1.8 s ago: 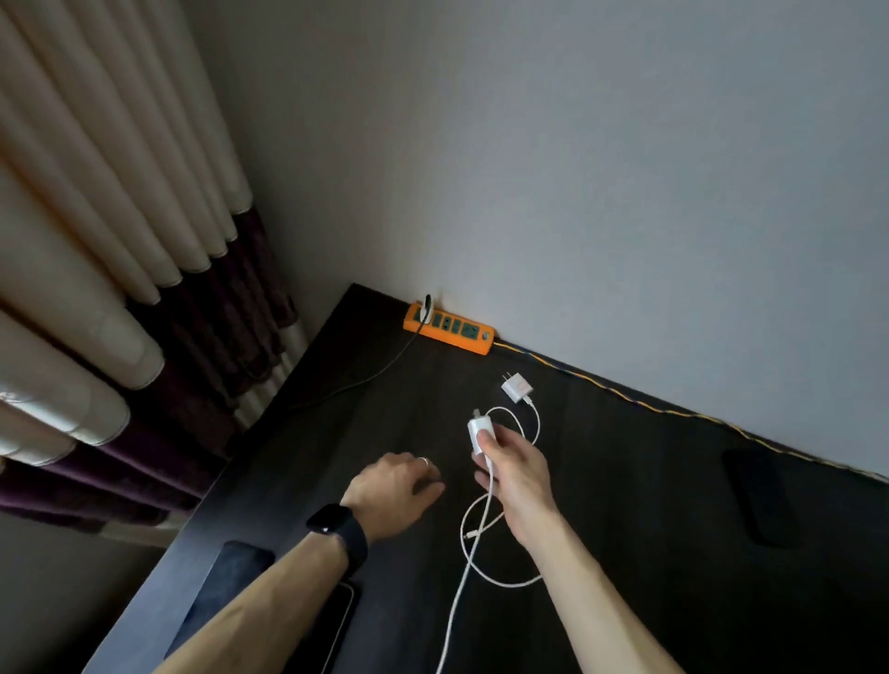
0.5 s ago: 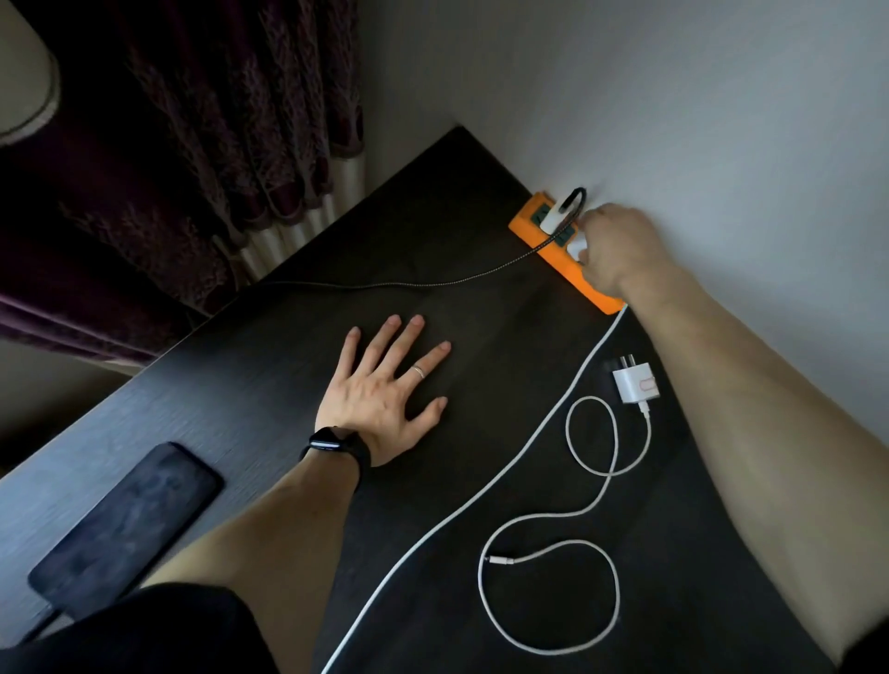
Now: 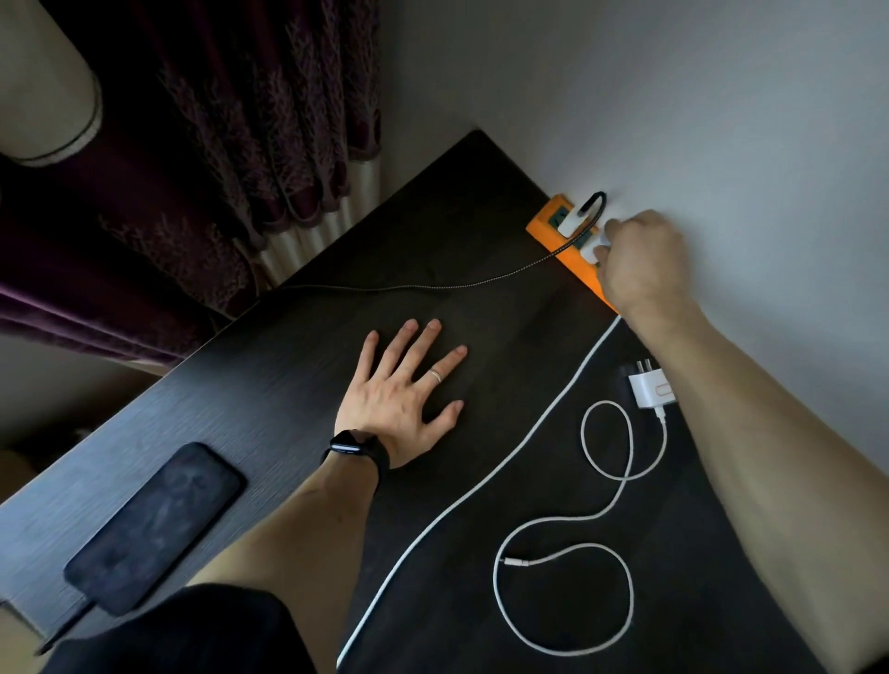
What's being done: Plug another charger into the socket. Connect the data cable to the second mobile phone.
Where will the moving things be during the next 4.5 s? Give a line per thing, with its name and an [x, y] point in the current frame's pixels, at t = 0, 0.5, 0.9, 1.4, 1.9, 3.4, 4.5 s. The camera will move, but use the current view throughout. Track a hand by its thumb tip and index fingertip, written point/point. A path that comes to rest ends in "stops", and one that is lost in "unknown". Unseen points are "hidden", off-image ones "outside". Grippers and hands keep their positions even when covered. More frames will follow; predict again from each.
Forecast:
long white charging cable: [479, 485] [481, 493] [460, 529] [346, 654] outside hidden outside
left hand: [459, 398]/[459, 338] [459, 401]/[459, 342] [440, 418]/[447, 366] outside outside outside outside
right hand: [605, 250]/[619, 233] [581, 247]/[606, 221] [446, 602]/[494, 560] outside outside outside outside

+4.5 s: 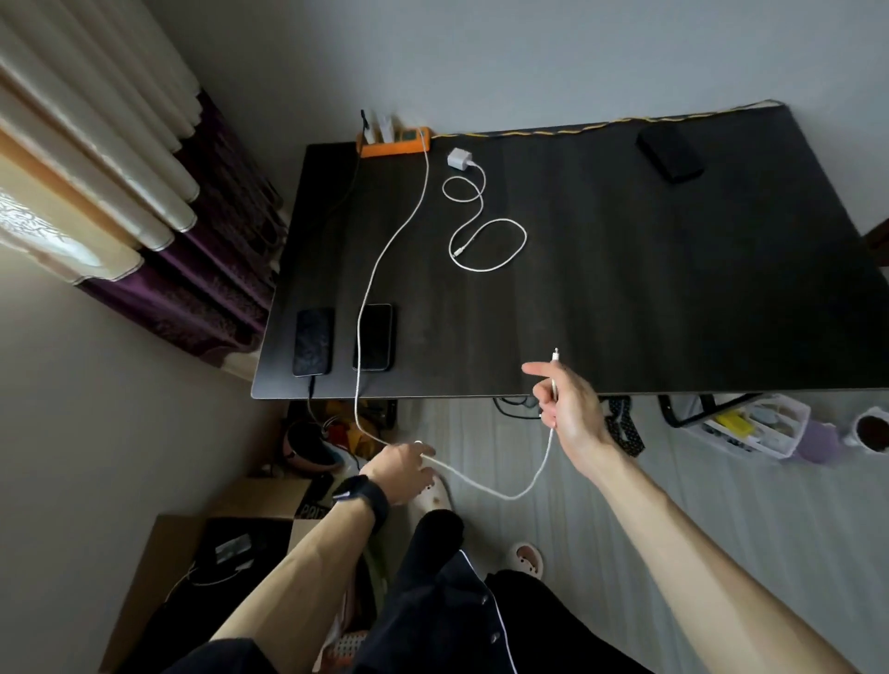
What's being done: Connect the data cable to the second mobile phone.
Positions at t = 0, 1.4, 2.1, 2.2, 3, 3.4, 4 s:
long white charging cable: [357, 382] [341, 267] [336, 271] [334, 272] [338, 282] [348, 280] [378, 276]
small black silver-edged phone: [375, 336] [426, 285] [429, 284] [427, 283] [421, 269] [399, 332] [381, 338]
left hand: [430, 468]/[431, 453] [412, 289]/[429, 274] [417, 289]/[432, 281] [416, 290]/[431, 282] [412, 286]/[395, 250] [381, 343]/[387, 305] [324, 367]/[316, 332]
right hand: [547, 368]/[523, 370] [464, 310]/[456, 319] [442, 304]/[430, 321] [438, 301]/[427, 319] [434, 310]/[421, 325] [401, 345]/[404, 347] [382, 350]/[391, 352]

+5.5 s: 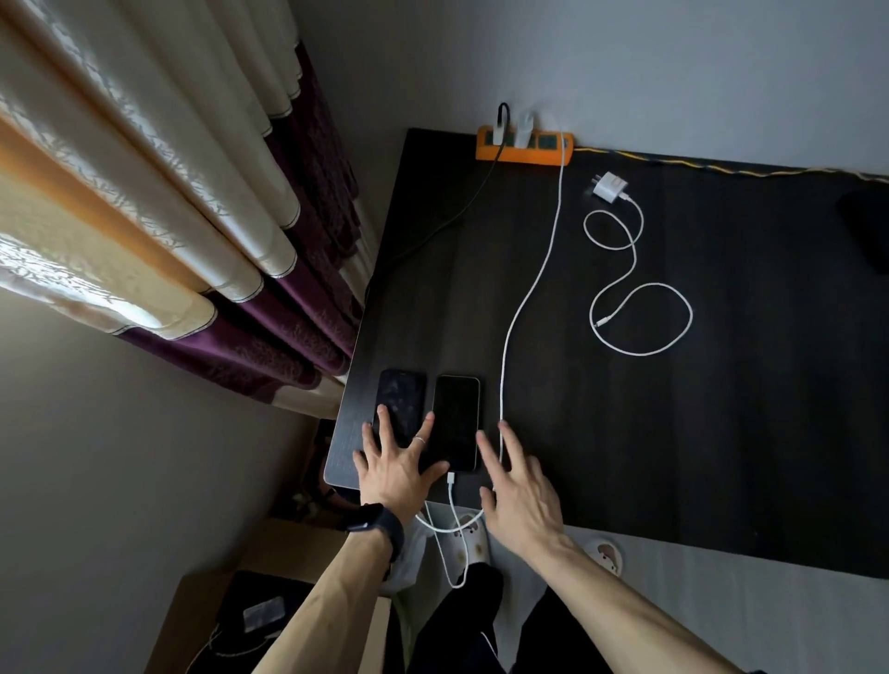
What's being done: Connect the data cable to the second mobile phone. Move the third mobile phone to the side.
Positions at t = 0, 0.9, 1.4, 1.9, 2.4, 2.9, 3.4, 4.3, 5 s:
large black phone: [868, 227] [868, 227] [868, 227] [868, 227] [868, 227] [868, 227] [852, 276] outside [788, 542]
left hand: [444, 458]/[426, 410] [434, 441]/[436, 406] [796, 512]/[799, 459] outside outside outside outside/[879, 270] outside outside/[833, 561]
right hand: [481, 489]/[485, 430] [523, 488]/[515, 445] outside outside outside outside outside outside [855, 603]/[832, 565]

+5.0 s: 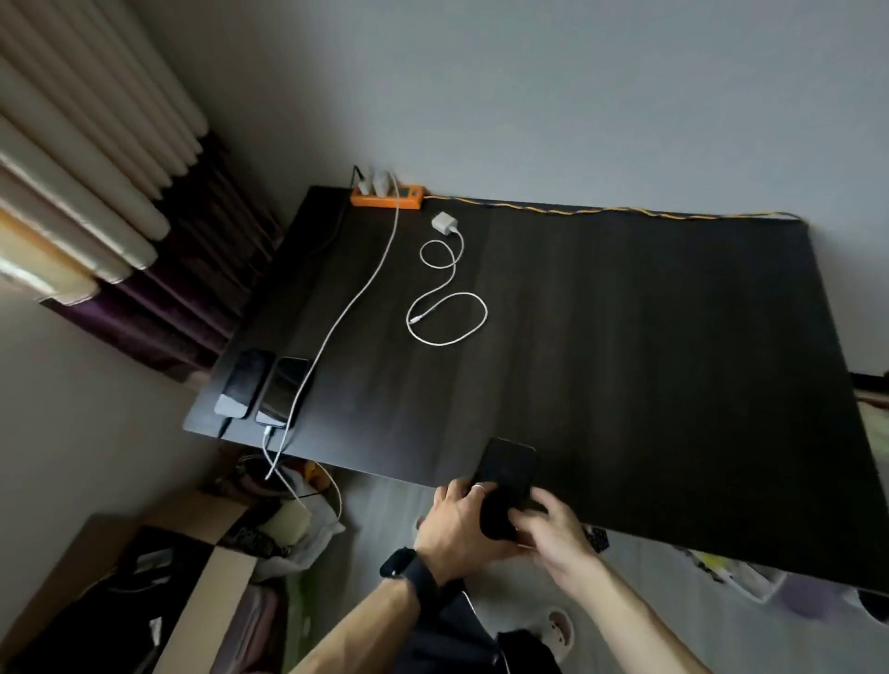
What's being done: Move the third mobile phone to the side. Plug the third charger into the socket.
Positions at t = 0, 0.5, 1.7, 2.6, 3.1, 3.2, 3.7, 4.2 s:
white charger plug with red mark: [443, 222] [443, 222] [443, 222] [443, 222] [439, 221] [440, 222] [419, 181] [398, 185]
short white charging cable: [431, 290] [431, 290] [431, 290] [431, 290] [449, 310] [451, 311] [441, 298] [444, 294]
large black phone: [504, 484] [381, 433] [355, 415] [361, 411] stops
left hand: [526, 548]/[494, 480] [284, 426]/[283, 393] [281, 419]/[286, 381] [340, 288]/[337, 265] stops
right hand: [510, 515]/[511, 491] [373, 439]/[382, 419] [325, 402]/[353, 383] [400, 261]/[415, 260] [434, 231]/[443, 215] [435, 233]/[444, 214] [416, 188]/[419, 179] [397, 176]/[404, 177]

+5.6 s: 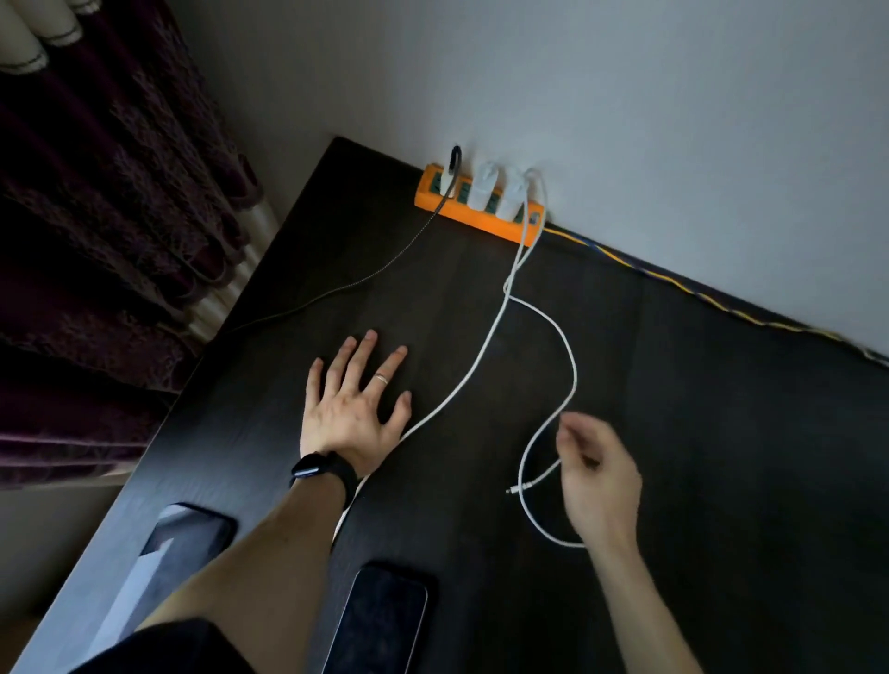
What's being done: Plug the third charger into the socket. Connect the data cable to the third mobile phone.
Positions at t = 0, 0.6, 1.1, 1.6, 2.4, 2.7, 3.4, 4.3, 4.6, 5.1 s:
short white charging cable: [567, 400] [586, 424] [546, 530] [571, 629] outside outside outside [545, 622] [542, 618] [543, 547]
large black phone: [379, 625] [379, 625] [381, 592] outside outside [395, 645] outside outside outside outside
left hand: [405, 392]/[395, 344] [398, 548]/[390, 500] outside/[365, 641] outside outside outside outside outside outside outside
right hand: [559, 433]/[559, 415] [604, 547]/[613, 538] outside outside outside outside outside outside outside outside

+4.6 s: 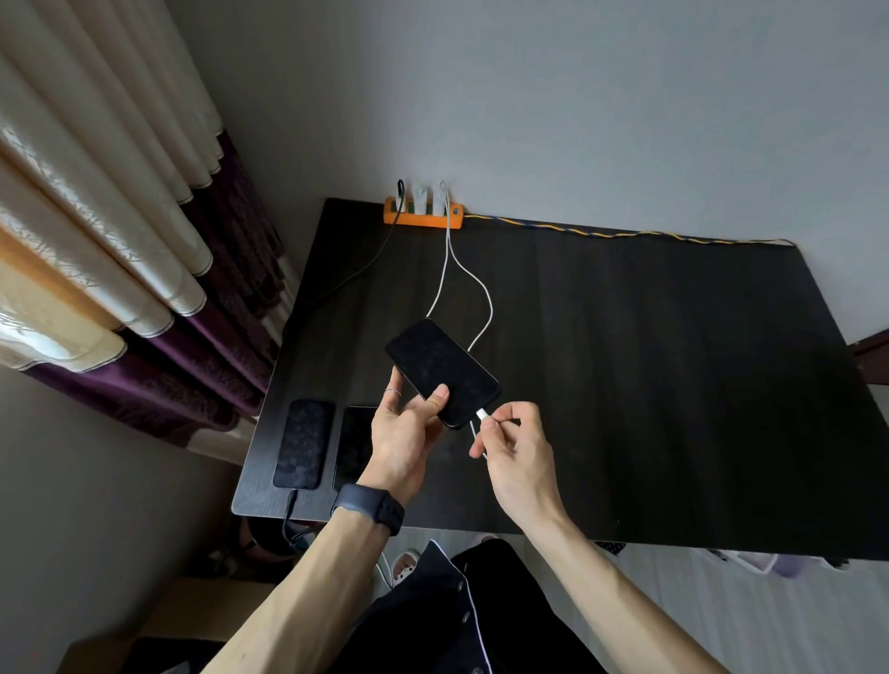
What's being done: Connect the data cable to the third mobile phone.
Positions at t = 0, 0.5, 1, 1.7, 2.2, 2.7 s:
short white charging cable: [485, 327] [489, 328] [479, 355] stops
large black phone: [443, 372] [452, 428] [426, 477] [428, 457] stops
left hand: [448, 392]/[419, 359] [450, 452]/[424, 401] [387, 482]/[386, 465] [372, 511]/[365, 460] stops
right hand: [489, 420]/[493, 421] [465, 450]/[477, 464] [440, 490]/[454, 478] [430, 484]/[454, 489] [417, 510]/[427, 454] [410, 504]/[422, 453]

